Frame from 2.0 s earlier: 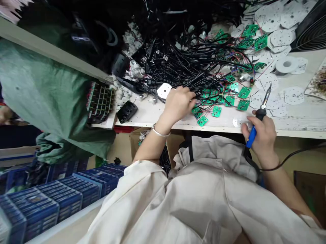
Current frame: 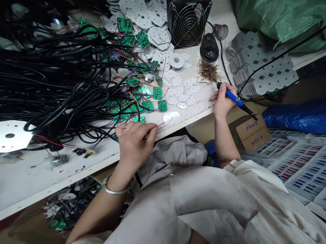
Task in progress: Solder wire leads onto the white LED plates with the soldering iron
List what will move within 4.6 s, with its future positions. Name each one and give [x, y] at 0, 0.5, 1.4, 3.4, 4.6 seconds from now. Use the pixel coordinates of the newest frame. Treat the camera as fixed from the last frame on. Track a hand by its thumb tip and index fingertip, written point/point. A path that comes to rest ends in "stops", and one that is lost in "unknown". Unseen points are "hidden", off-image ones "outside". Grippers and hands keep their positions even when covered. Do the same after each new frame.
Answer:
blue soldering iron: [229, 94] [231, 97] [189, 121] [201, 125] [188, 129]
left hand: [156, 128]/[156, 130] [164, 121]/[164, 124] [169, 126]/[170, 125] [162, 123]/[167, 121] [165, 121]/[165, 124]
right hand: [225, 82]/[223, 85] [230, 85]/[225, 89] [181, 122]/[178, 115] [193, 119]/[184, 118] [179, 129]/[177, 119]

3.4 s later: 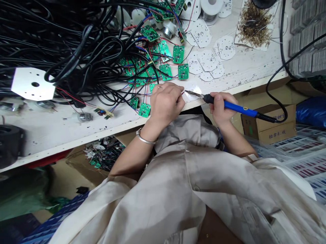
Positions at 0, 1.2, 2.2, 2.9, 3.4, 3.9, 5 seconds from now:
blue soldering iron: [224, 104] [207, 106] [233, 105] [229, 104] [229, 102] hidden [214, 100]
white LED plate: [192, 94] [192, 95] [194, 93] [194, 93] [194, 93] hidden [199, 93]
small motor with wire leads: [46, 104] [46, 104] [46, 104] [46, 104] [46, 104] [46, 104] [50, 129]
left hand: [178, 95]/[184, 94] [182, 93]/[181, 96] [183, 95]/[185, 94] [182, 95]/[186, 93] [182, 95]/[186, 93] [183, 94]/[186, 92] [60, 128]/[52, 125]
right hand: [217, 95]/[205, 93] [197, 105]/[196, 93] [226, 95]/[213, 91] [223, 94]/[213, 97] [224, 92]/[212, 96] unknown

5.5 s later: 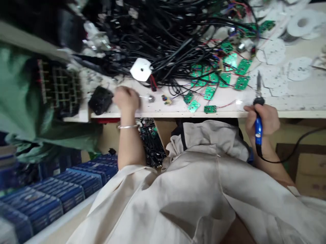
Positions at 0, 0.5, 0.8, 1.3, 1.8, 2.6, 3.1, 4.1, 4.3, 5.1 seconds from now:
blue soldering iron: [258, 119] [255, 115] [255, 116] [293, 128] [290, 125] [288, 124] outside outside [301, 117] [295, 115]
small motor with wire leads: [151, 97] [198, 91] [218, 88] [220, 87] stops
left hand: [125, 92]/[127, 93] [210, 87]/[211, 89] [237, 100]/[234, 102] [232, 101]/[231, 104] stops
right hand: [248, 113]/[253, 106] [249, 111]/[248, 103] [247, 112]/[246, 103] [290, 117]/[281, 110] [287, 112]/[269, 113] [286, 112]/[265, 113] outside outside/[304, 103] [295, 104]/[274, 107] [289, 103]/[271, 107]

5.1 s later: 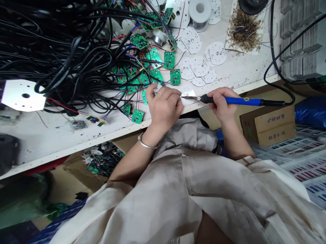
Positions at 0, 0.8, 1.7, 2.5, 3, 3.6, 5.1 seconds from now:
blue soldering iron: [225, 100] [221, 77] [201, 91] [197, 87] [190, 95] [185, 112] [263, 82]
white LED plate: [188, 98] [188, 98] [46, 98] [57, 109] stops
white LED plate: hidden [212, 75] [191, 91] [187, 95] [179, 95] [171, 98] [177, 101]
left hand: [179, 98]/[180, 103] [178, 100]/[179, 102] [56, 116]/[46, 112] [150, 110]/[150, 108] [156, 114]/[156, 111] [155, 106]/[155, 111] [169, 106]/[169, 108]
right hand: [216, 92]/[208, 97] [208, 77]/[209, 66] [185, 100]/[191, 85] [184, 97]/[184, 82] [178, 103]/[176, 87] [179, 108]/[173, 97] [269, 64]/[252, 64]

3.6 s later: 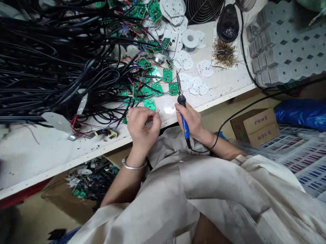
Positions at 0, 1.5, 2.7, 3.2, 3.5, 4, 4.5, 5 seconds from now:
blue soldering iron: [184, 118] [244, 89] [211, 110] [201, 115] [191, 120] [198, 118] [210, 113] [210, 113]
left hand: [157, 114]/[157, 118] [169, 113]/[169, 115] [169, 116]/[168, 119] [169, 116]/[168, 119] [167, 116]/[168, 117] [167, 112]/[170, 113] stops
right hand: [178, 114]/[173, 105] [246, 76]/[234, 76] [202, 104]/[192, 110] [193, 116]/[187, 106] [183, 121]/[177, 113] [190, 118]/[184, 109] [202, 106]/[192, 111] [201, 106]/[190, 111]

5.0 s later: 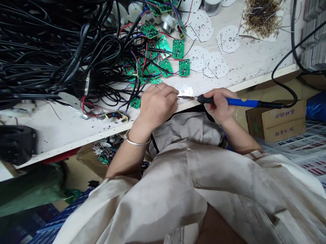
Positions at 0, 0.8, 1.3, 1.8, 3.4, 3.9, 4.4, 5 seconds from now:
blue soldering iron: [225, 102] [207, 99] [206, 104] [209, 98] [203, 102] [202, 102] [228, 107] [224, 105]
white LED plate: [185, 93] [185, 94] [185, 93] [192, 90] [186, 90] stops
small motor with wire leads: [23, 108] hidden hidden hidden [78, 123] [174, 81] stops
left hand: [175, 97]/[178, 99] [176, 99]/[178, 99] [175, 92]/[177, 95] outside/[26, 107] [115, 99]/[114, 99] [177, 96]/[177, 97] [176, 97]/[176, 99] [175, 97]/[175, 98]
right hand: [216, 92]/[201, 97] [198, 100]/[194, 88] [198, 104]/[196, 94] [198, 100]/[201, 92] [197, 96]/[192, 89] [192, 97]/[190, 91] [220, 98]/[208, 100] [214, 97]/[203, 100]

